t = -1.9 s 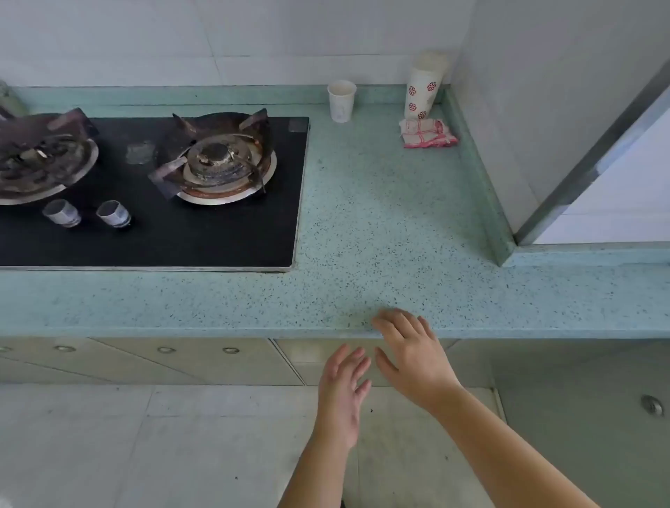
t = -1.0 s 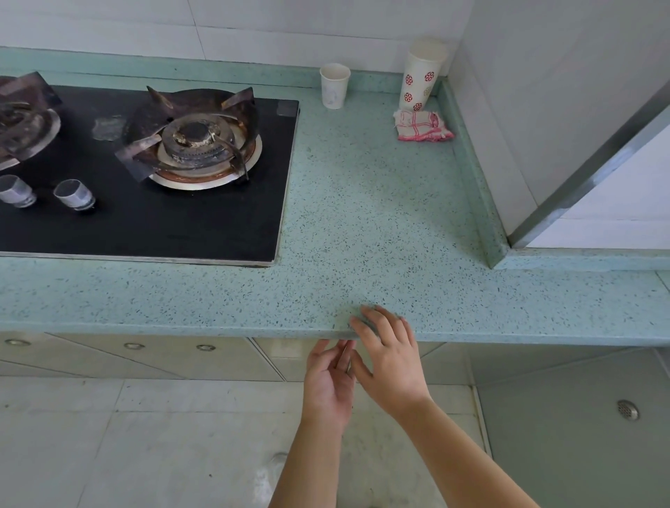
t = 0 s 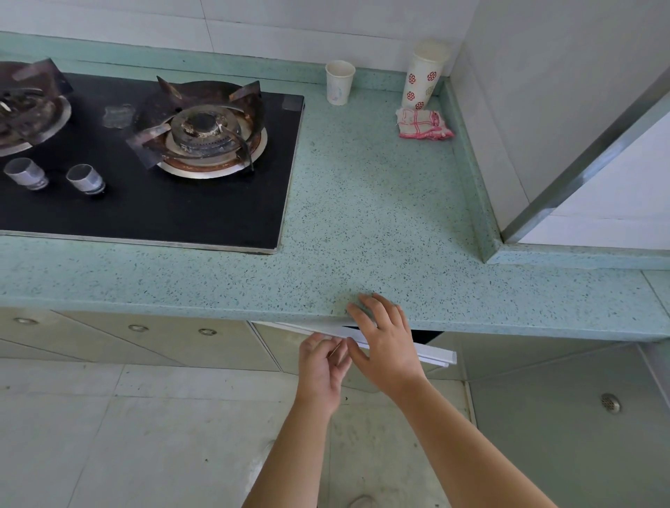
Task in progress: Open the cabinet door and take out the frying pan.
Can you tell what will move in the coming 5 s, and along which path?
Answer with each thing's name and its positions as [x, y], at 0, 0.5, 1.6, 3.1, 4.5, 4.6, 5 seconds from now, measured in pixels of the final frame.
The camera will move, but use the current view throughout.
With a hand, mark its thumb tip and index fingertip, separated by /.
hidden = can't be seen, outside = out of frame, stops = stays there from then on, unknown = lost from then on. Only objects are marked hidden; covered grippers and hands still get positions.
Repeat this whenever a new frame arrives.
olive cabinet door with silver frame: [351, 358] [338, 382] [240, 436] [258, 366] stops
left hand: [339, 342]/[334, 330] [331, 363]/[320, 358] [242, 415]/[219, 381] [311, 363]/[291, 338] [334, 330]/[329, 319] [336, 331]/[330, 320] [347, 334]/[340, 327]
right hand: [349, 335]/[351, 307] [349, 338]/[352, 309] [337, 341]/[352, 313] [347, 347]/[352, 325] [347, 315]/[352, 309] [344, 318]/[347, 315] [337, 322]/[336, 324]

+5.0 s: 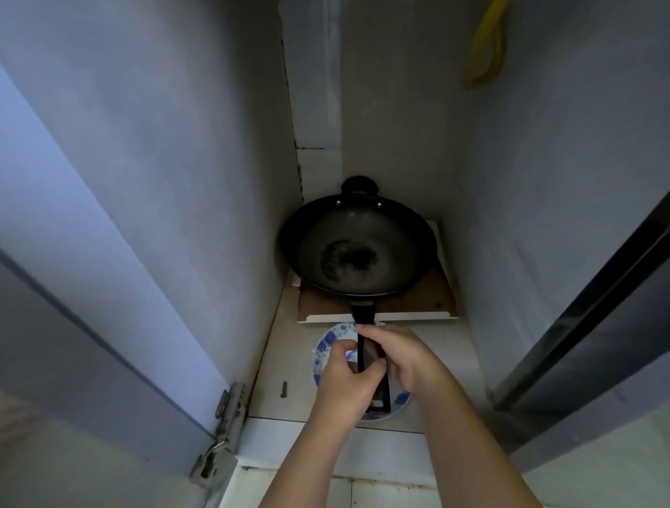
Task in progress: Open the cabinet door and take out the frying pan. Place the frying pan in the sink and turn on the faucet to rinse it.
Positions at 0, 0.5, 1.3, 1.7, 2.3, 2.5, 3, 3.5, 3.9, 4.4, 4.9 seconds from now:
black frying pan: [358, 247] [372, 245] [388, 244] hidden hidden hidden hidden hidden hidden hidden hidden
left hand: [381, 354]/[362, 339] [393, 367]/[388, 353] [379, 377]/[381, 360] [375, 388]/[380, 371] outside unknown
right hand: [354, 328]/[352, 336] [347, 325]/[348, 340] [343, 326]/[345, 339] [339, 333]/[339, 342] [277, 422]/[281, 433] [195, 482]/[196, 494] unknown

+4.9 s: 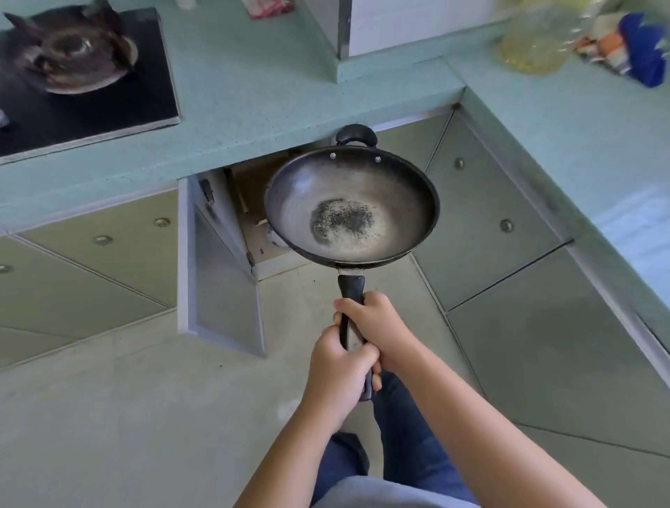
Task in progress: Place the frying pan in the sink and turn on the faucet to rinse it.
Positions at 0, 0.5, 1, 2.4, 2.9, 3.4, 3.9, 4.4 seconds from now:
black frying pan: [352, 207] [468, 168] [628, 127] outside outside outside outside outside
left hand: [365, 350]/[367, 347] [478, 314]/[478, 311] [605, 293]/[613, 281] outside outside outside outside outside
right hand: [338, 306]/[342, 317] [442, 266]/[454, 277] [564, 234]/[591, 249] outside outside outside outside outside

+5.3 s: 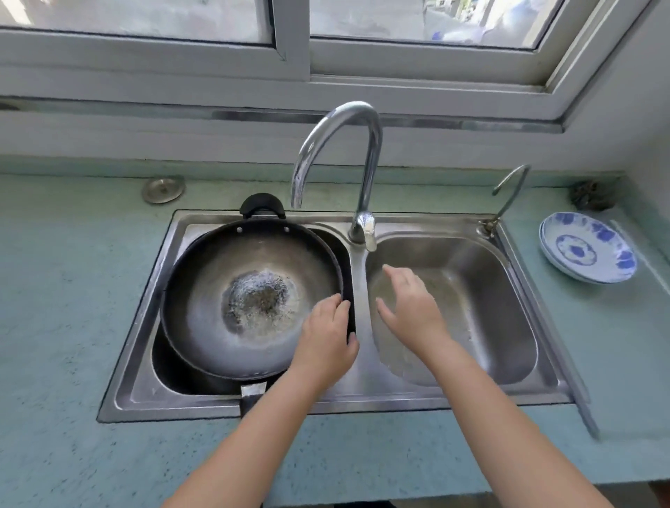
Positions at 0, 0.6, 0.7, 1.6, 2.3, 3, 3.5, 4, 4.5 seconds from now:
left hand: [350, 333]/[342, 302] [349, 312]/[347, 303] [349, 312]/[347, 301] [349, 318]/[345, 303] [290, 388]/[284, 363] [254, 477]/[249, 449] [270, 486]/[258, 458] [271, 503]/[271, 484] [281, 500]/[276, 483]
right hand: [379, 295]/[385, 263] [376, 258]/[366, 229] [376, 261]/[364, 228] [366, 260]/[366, 233] [322, 364]/[328, 329] [256, 452]/[268, 425] [243, 450]/[241, 449] [248, 460]/[259, 443] [257, 456]/[261, 444]

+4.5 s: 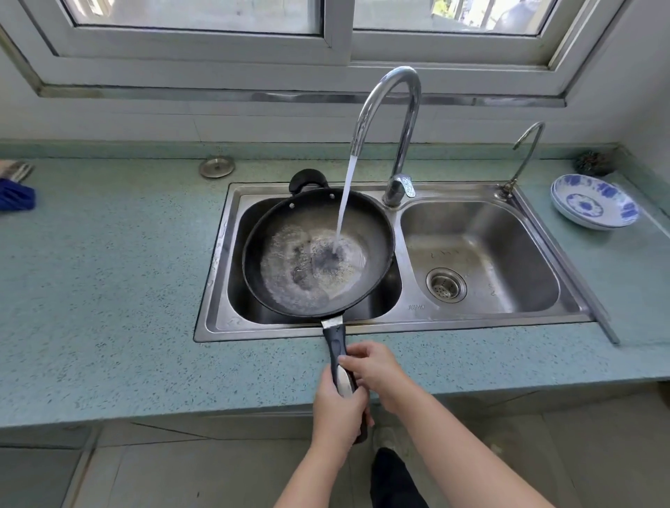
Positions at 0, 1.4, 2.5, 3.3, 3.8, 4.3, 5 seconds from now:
black frying pan: [318, 252] [307, 253] [318, 242] [321, 237] [319, 224] [327, 224] [319, 223]
left hand: [363, 386]/[358, 372] [340, 378]/[335, 365] [334, 396]/[331, 379] [316, 378]/[310, 365] [345, 364]/[348, 357] [358, 363]/[352, 361] [348, 372]/[340, 368]
right hand: [337, 357]/[337, 352] [320, 359]/[310, 359] [309, 348]/[303, 348] [297, 351]/[298, 353] [317, 331]/[326, 326] [333, 324]/[329, 324] [318, 319]/[330, 318]

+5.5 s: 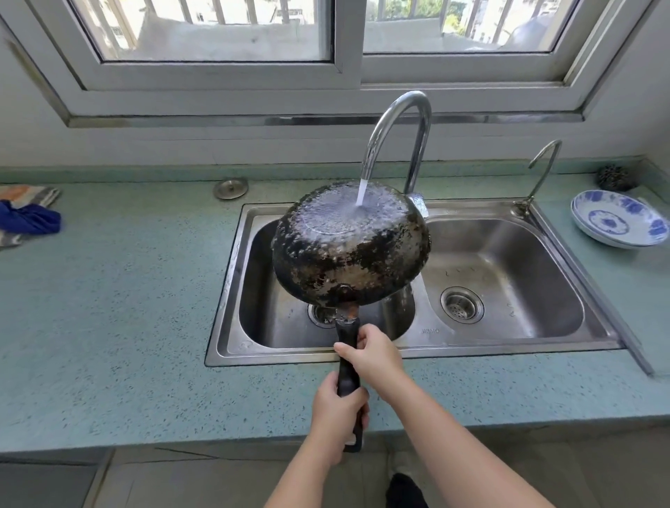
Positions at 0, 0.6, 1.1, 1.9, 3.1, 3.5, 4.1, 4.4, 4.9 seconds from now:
black frying pan: [351, 242] [332, 243] [335, 241] [331, 242] [324, 245] [305, 245] [323, 239] [344, 244] [321, 250]
left hand: [360, 396]/[358, 388] [352, 392]/[345, 391] [358, 383]/[356, 381] [346, 390]/[344, 385] [336, 393]/[334, 391] [319, 390]/[319, 386] [334, 386]/[327, 387] [333, 403]/[330, 398] [322, 394]/[316, 398]
right hand: [335, 339]/[351, 340] [324, 342]/[340, 342] [330, 336]/[345, 333] [318, 339]/[334, 336] [311, 344]/[320, 343] [306, 341]/[308, 342] [316, 336]/[313, 343] [328, 344]/[320, 356] [318, 347]/[300, 360]

